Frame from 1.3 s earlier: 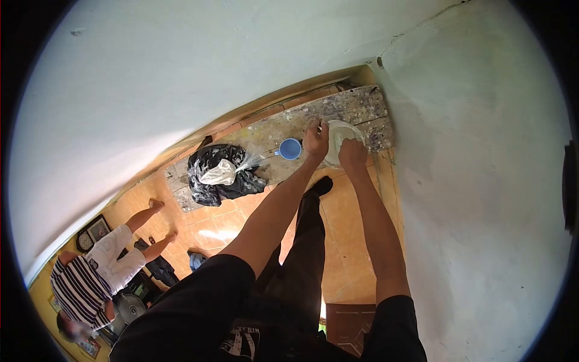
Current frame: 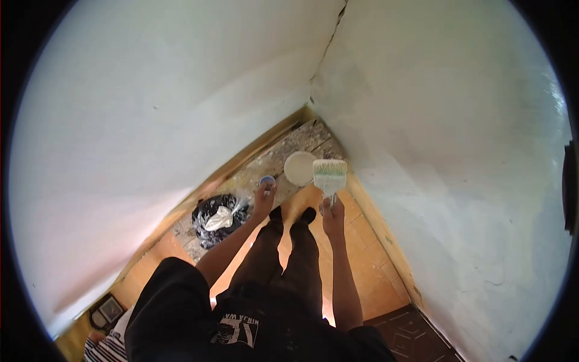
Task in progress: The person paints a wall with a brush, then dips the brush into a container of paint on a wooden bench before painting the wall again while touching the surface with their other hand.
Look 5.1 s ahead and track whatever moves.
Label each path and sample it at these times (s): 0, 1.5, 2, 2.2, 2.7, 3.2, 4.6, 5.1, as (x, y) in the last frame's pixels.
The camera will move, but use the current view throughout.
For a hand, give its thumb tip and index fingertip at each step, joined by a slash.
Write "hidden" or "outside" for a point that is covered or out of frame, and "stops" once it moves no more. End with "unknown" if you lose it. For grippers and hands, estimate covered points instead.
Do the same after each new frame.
wide white paintbrush with yellow-green bristles: (329, 182) (484, 326) (509, 326) (502, 313) (503, 308) (506, 282) (509, 290) (499, 285)
left hand: (275, 189)/(272, 186) (466, 306)/(464, 304) (477, 310)/(478, 309) (472, 309)/(472, 307) (483, 290)/(482, 287) (486, 277)/(493, 270) (489, 278)/(495, 272) (492, 278)/(506, 260)
right hand: (325, 197)/(322, 201) (476, 335)/(470, 331) (501, 334)/(496, 330) (494, 320)/(487, 319) (496, 314)/(488, 311) (498, 290)/(487, 291) (501, 297)/(492, 297) (492, 294)/(482, 292)

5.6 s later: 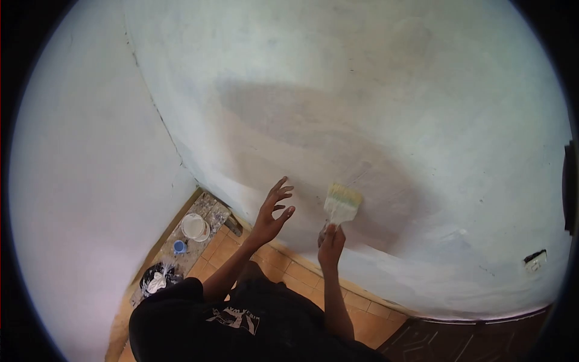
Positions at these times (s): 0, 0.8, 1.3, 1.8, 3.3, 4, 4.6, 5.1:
wide white paintbrush with yellow-green bristles: (340, 207) (312, 169) (301, 171) (285, 173) (289, 207) (318, 202) (314, 227) (337, 233)
left hand: (293, 209)/(292, 187) (244, 177)/(249, 166) (236, 178)/(242, 168) (220, 171)/(225, 160) (221, 174)/(228, 163) (245, 197)/(248, 189) (265, 212)/(270, 189) (284, 221)/(286, 210)
right hand: (333, 222)/(326, 232) (301, 184)/(293, 198) (290, 185)/(279, 198) (276, 184)/(266, 197) (280, 216)/(269, 225) (307, 211)/(295, 223) (310, 236)/(298, 246) (329, 245)/(316, 254)

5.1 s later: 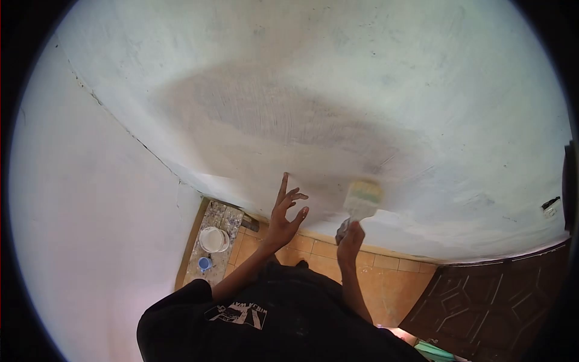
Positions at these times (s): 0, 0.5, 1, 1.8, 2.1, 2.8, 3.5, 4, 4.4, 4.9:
wide white paintbrush with yellow-green bristles: (361, 205) (364, 200) (383, 173) (352, 206) (388, 177) (317, 197) (286, 176) (264, 161) (255, 163) (254, 170)
left hand: (306, 208)/(305, 196) (309, 208)/(309, 197) (312, 211)/(312, 199) (315, 210)/(310, 192) (315, 205)/(306, 179) (273, 198)/(259, 173) (218, 175)/(213, 154) (214, 177)/(208, 153) unknown
right hand: (357, 219)/(346, 231) (360, 217)/(348, 228) (375, 194)/(363, 209) (352, 217)/(343, 228) (382, 196)/(370, 210) (315, 210)/(310, 223) unknown

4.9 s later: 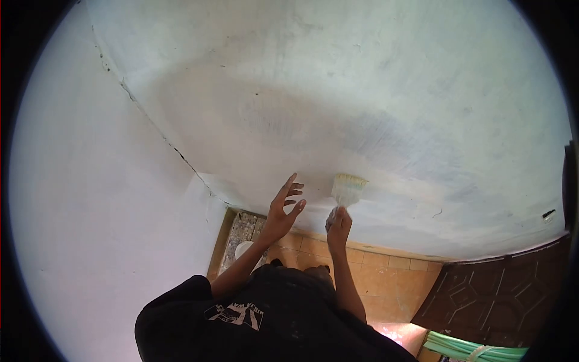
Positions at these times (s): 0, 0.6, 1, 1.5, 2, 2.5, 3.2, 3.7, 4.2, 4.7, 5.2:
wide white paintbrush with yellow-green bristles: (346, 195) (324, 210) (333, 190) (321, 203) (335, 203) (335, 193) (327, 158) (348, 130) (340, 137) (334, 118) (327, 103)
left hand: (305, 201)/(294, 172) (295, 205)/(286, 178) (293, 200)/(285, 175) (286, 201)/(277, 176) (294, 197)/(283, 168) (293, 194)/(282, 170) (274, 184)/(262, 160) (277, 183)/(263, 160) (289, 197)/(271, 167) (285, 208)/(268, 182) (282, 196)/(265, 170)
right hand: (341, 206)/(333, 219) (326, 224)/(316, 234) (326, 205)/(323, 209) (316, 216)/(309, 228) (331, 214)/(323, 227) (331, 209)/(324, 222) (319, 176)/(314, 191) (334, 157)/(325, 176) (331, 162)/(322, 176) (326, 148)/(318, 167) (316, 135)/(304, 154)

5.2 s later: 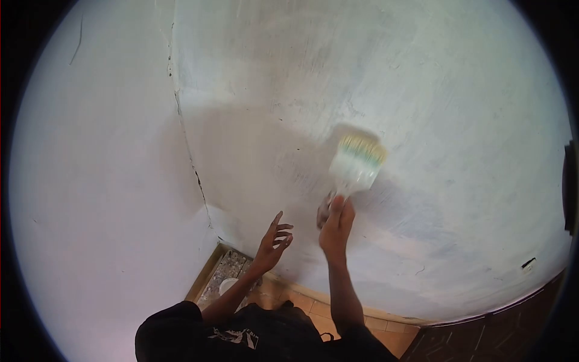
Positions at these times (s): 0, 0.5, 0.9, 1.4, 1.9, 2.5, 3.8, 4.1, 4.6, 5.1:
wide white paintbrush with yellow-green bristles: (353, 170) (360, 168) (368, 180) (369, 192) (349, 191) (327, 211) (260, 290) (242, 291) (237, 285) (234, 283)
left hand: (292, 239)/(281, 214) (286, 244)/(275, 220) (290, 247)/(281, 222) (295, 245)/(287, 221) (293, 252)/(286, 228) (290, 251)/(282, 227) (231, 295)/(224, 290) (224, 294)/(217, 292) (224, 285)/(220, 282) (217, 273)/(217, 274)
right hand: (341, 192)/(327, 205) (347, 192)/(333, 204) (359, 203)/(341, 213) (359, 213)/(345, 226) (339, 211)/(330, 221) (321, 226)/(315, 236) (264, 297)/(267, 304) (249, 296)/(252, 295) (242, 286)/(248, 282) (236, 284)/(239, 280)

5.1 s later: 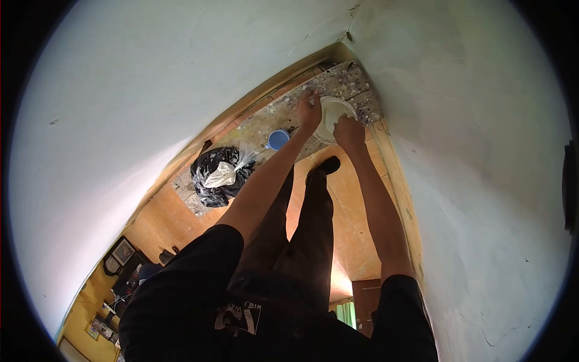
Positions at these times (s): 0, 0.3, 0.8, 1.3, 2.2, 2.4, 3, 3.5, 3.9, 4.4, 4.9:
wide white paintbrush with yellow-green bristles: (335, 121) (333, 118) (332, 112) (333, 112) (334, 112) (334, 112) (333, 112) (332, 116) (340, 134) (340, 138) (346, 136)
right hand: (336, 125)/(344, 121) (335, 122)/(342, 115) (335, 118)/(339, 114) (336, 116)/(339, 113) (334, 119)/(339, 115) (334, 119)/(339, 115) (333, 119)/(338, 117) (331, 120)/(338, 118) (347, 147)/(355, 148) (348, 156)/(353, 155) (348, 155)/(353, 152)

